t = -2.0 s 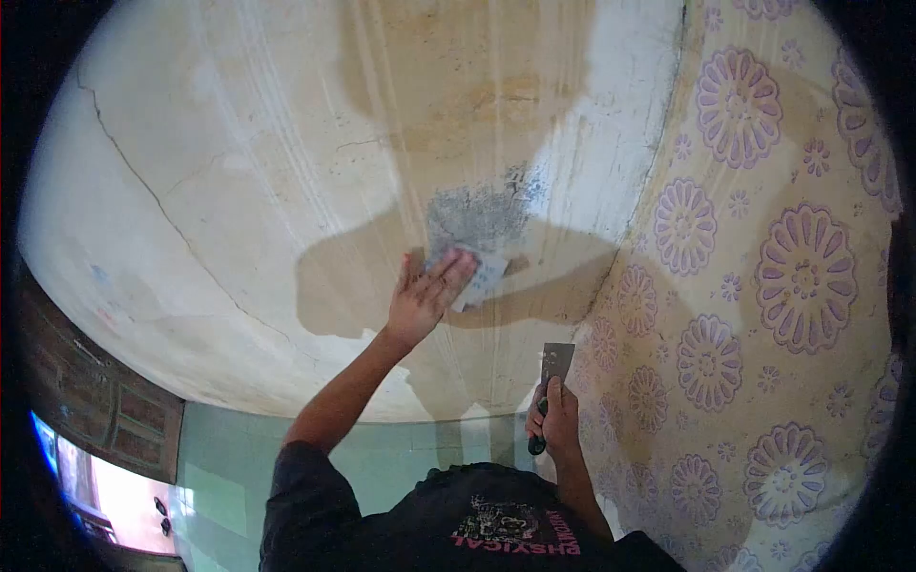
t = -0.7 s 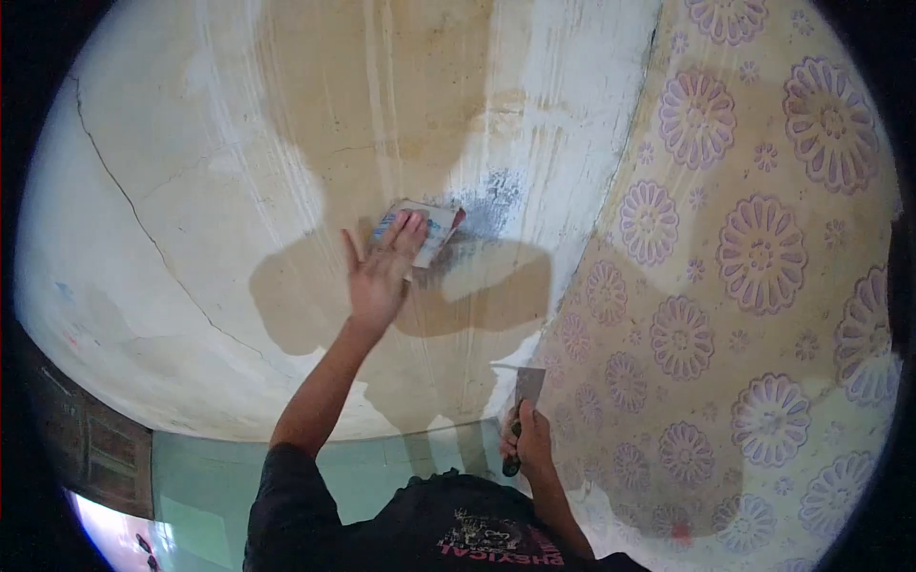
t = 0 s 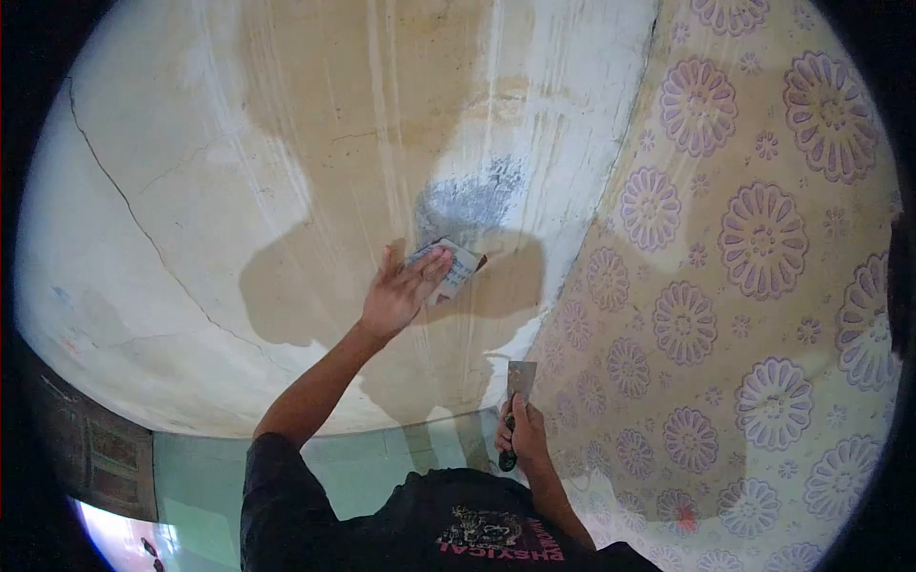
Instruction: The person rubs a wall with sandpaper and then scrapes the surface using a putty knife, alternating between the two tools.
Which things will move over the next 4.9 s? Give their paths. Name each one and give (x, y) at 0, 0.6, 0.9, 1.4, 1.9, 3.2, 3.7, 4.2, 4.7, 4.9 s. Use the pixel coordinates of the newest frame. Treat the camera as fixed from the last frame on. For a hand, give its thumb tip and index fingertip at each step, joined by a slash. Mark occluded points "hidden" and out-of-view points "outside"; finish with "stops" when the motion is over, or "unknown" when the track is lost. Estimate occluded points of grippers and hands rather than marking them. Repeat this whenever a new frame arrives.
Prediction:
folded sandpaper: (452, 267) (421, 284) (398, 379) (423, 399) (427, 383) (435, 369) (439, 383) (444, 386) (446, 378) (443, 370)
putty knife with black handle: (517, 405) (509, 418) (498, 408) (447, 336) (441, 314) (447, 290) (449, 314) (454, 317) (453, 310) (452, 299)
left hand: (423, 282)/(444, 253) (398, 308)/(416, 276) (392, 384)/(385, 368) (416, 352)/(426, 332) (432, 315)/(438, 332) (438, 296)/(443, 313) (442, 314)/(447, 327) (447, 318)/(449, 329) (447, 312)/(450, 323) (444, 300)/(446, 312)
right hand: (519, 396)/(503, 416) (507, 412)/(496, 430) (496, 404)/(489, 408) (446, 323)/(444, 345) (441, 303)/(441, 321) (445, 280)/(443, 300) (448, 304)/(449, 323) (452, 307)/(452, 320) (454, 301)/(451, 315) (449, 292)/(448, 303)

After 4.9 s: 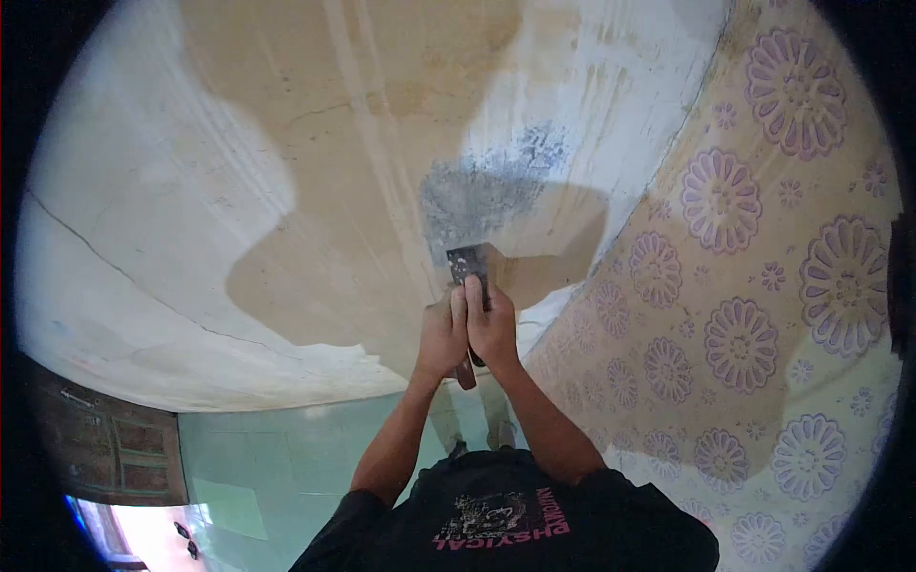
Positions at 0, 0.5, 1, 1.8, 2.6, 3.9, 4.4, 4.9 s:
putty knife with black handle: (472, 289) (476, 303) (478, 307) (478, 308) (477, 281) (478, 306) stops
left hand: (463, 293)/(465, 302) (467, 304)/(472, 315) (469, 309)/(472, 317) (467, 309)/(472, 322) (470, 291)/(469, 305) (472, 309)/(475, 317) stops
right hand: (469, 283)/(468, 291) (474, 296)/(473, 312) (474, 300)/(471, 312) (476, 299)/(473, 313) (472, 276)/(471, 288) (477, 299)/(474, 312) stops

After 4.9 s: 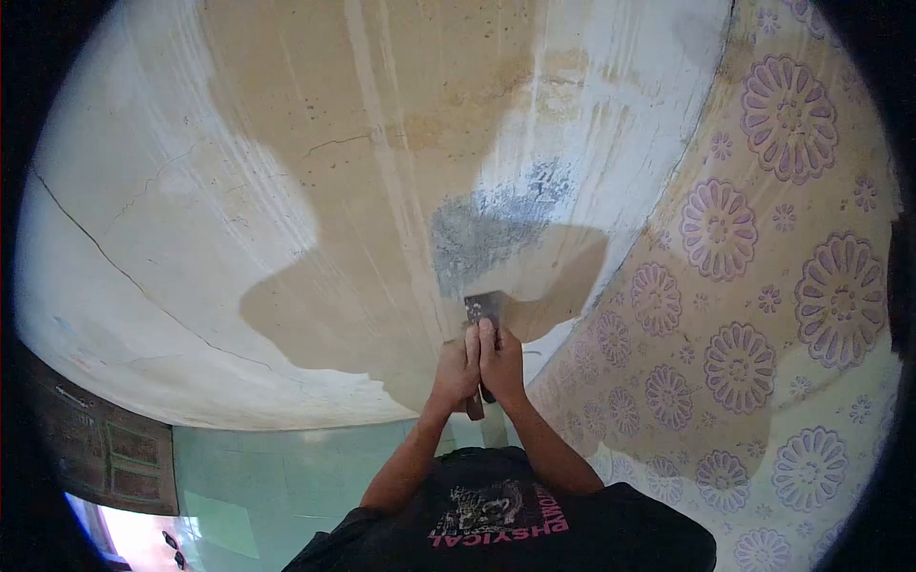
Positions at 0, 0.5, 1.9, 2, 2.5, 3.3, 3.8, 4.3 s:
left hand: (480, 332)/(480, 342) (482, 334)/(482, 338) (484, 335)/(485, 340) (484, 336)/(481, 340) (474, 312)/(479, 329) (479, 331)/(481, 338) stops
right hand: (485, 322)/(481, 335) (487, 322)/(482, 336) (490, 323)/(486, 339) (487, 319)/(486, 335) (480, 303)/(476, 316) (483, 322)/(480, 336) stops

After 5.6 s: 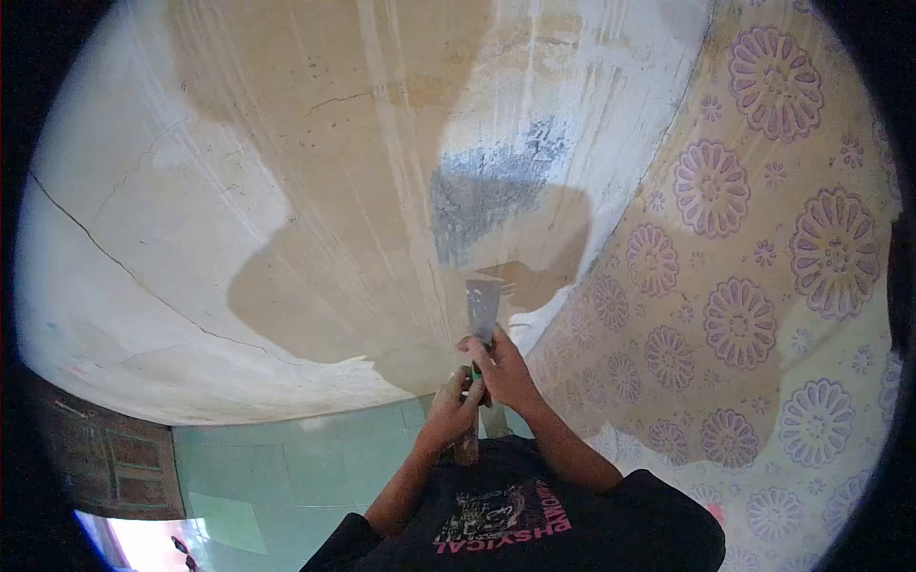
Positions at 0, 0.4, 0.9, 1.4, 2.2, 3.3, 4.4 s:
folded sandpaper: (465, 446) (448, 462) (410, 467) (442, 416) (459, 383) (448, 388) (448, 382)
putty knife with black handle: (481, 329) (485, 336) (484, 305) (467, 323) (467, 299) (459, 296) (460, 284)
left hand: (482, 383)/(477, 378) (470, 399)/(465, 389) (409, 408)/(418, 412) (441, 337)/(444, 329) (460, 293)/(461, 315) (449, 292)/(453, 310) (449, 277)/(451, 297)
right hand: (477, 343)/(475, 338) (469, 361)/(473, 349) (481, 325)/(508, 284) (471, 343)/(484, 303) (468, 319)/(488, 278) (460, 320)/(479, 278) (460, 310)/(480, 266)

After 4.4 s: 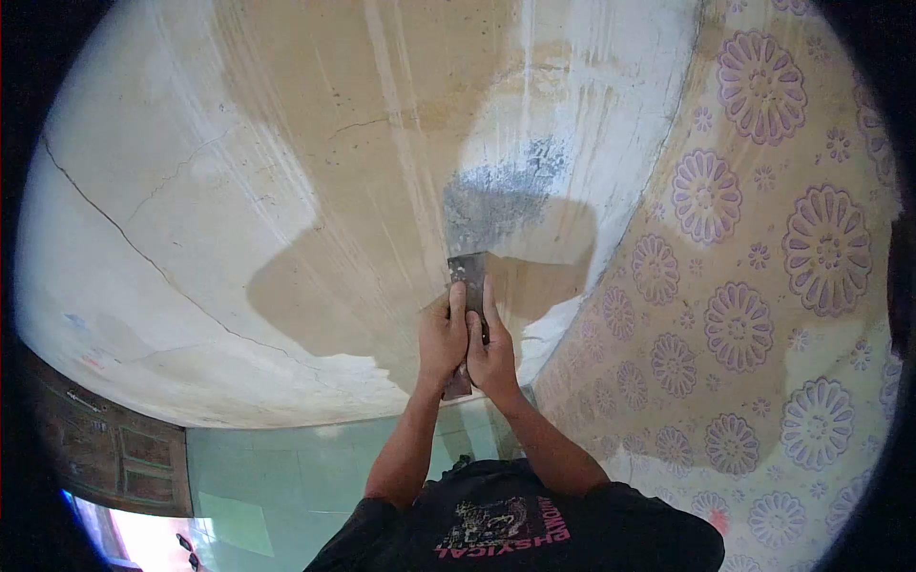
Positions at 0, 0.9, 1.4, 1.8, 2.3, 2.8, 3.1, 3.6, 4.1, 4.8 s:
folded sandpaper: (458, 383) (460, 369) (464, 381) (458, 378) (457, 374) (453, 354) (453, 363) (453, 373) (449, 353) (455, 374)
putty knife with black handle: (471, 292) (470, 274) (470, 292) (467, 288) (467, 281) (463, 255) (464, 268) (465, 283) (461, 260) (465, 294)
left hand: (461, 284)/(463, 304) (456, 266)/(466, 283) (460, 284)/(467, 306) (453, 278)/(460, 299) (452, 275)/(458, 292) (449, 244)/(458, 273) (449, 254)/(459, 276) (450, 269)/(458, 292) (442, 240)/(451, 260) (451, 282)/(454, 305)
right hand: (471, 316)/(490, 274) (473, 297)/(494, 250) (473, 316)/(487, 276) (472, 314)/(486, 274) (467, 303)/(489, 258) (468, 283)/(484, 236) (469, 296)/(486, 246) (465, 308)/(487, 259) (464, 283)/(482, 231) (466, 320)/(485, 277)

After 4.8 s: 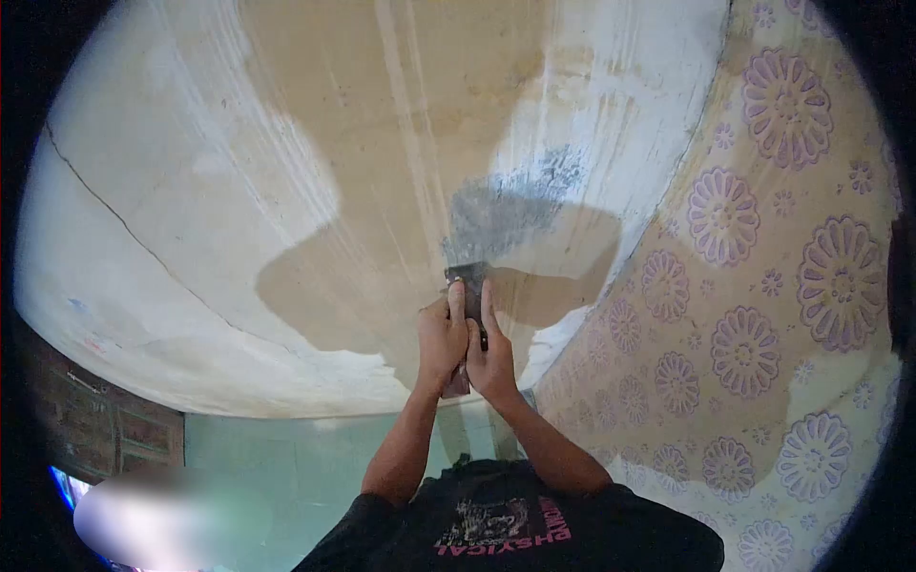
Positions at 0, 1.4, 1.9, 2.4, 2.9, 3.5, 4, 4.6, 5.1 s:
putty knife with black handle: (471, 302) (473, 314) (474, 304) (473, 293) (474, 304) (481, 304) (481, 294) (474, 281) (472, 275)
left hand: (457, 288)/(459, 311) (461, 302)/(467, 322) (459, 289)/(465, 308) (458, 282)/(465, 302) (461, 288)/(467, 301) (467, 288)/(471, 304) (466, 283)/(475, 300) (455, 273)/(468, 291) (456, 257)/(464, 279)
right hand: (471, 328)/(492, 286) (475, 338)/(491, 300) (476, 325)/(492, 286) (472, 314)/(487, 272) (475, 325)/(497, 282) (480, 321)/(502, 281) (482, 323)/(500, 279) (474, 311)/(489, 266) (473, 302)/(490, 254)

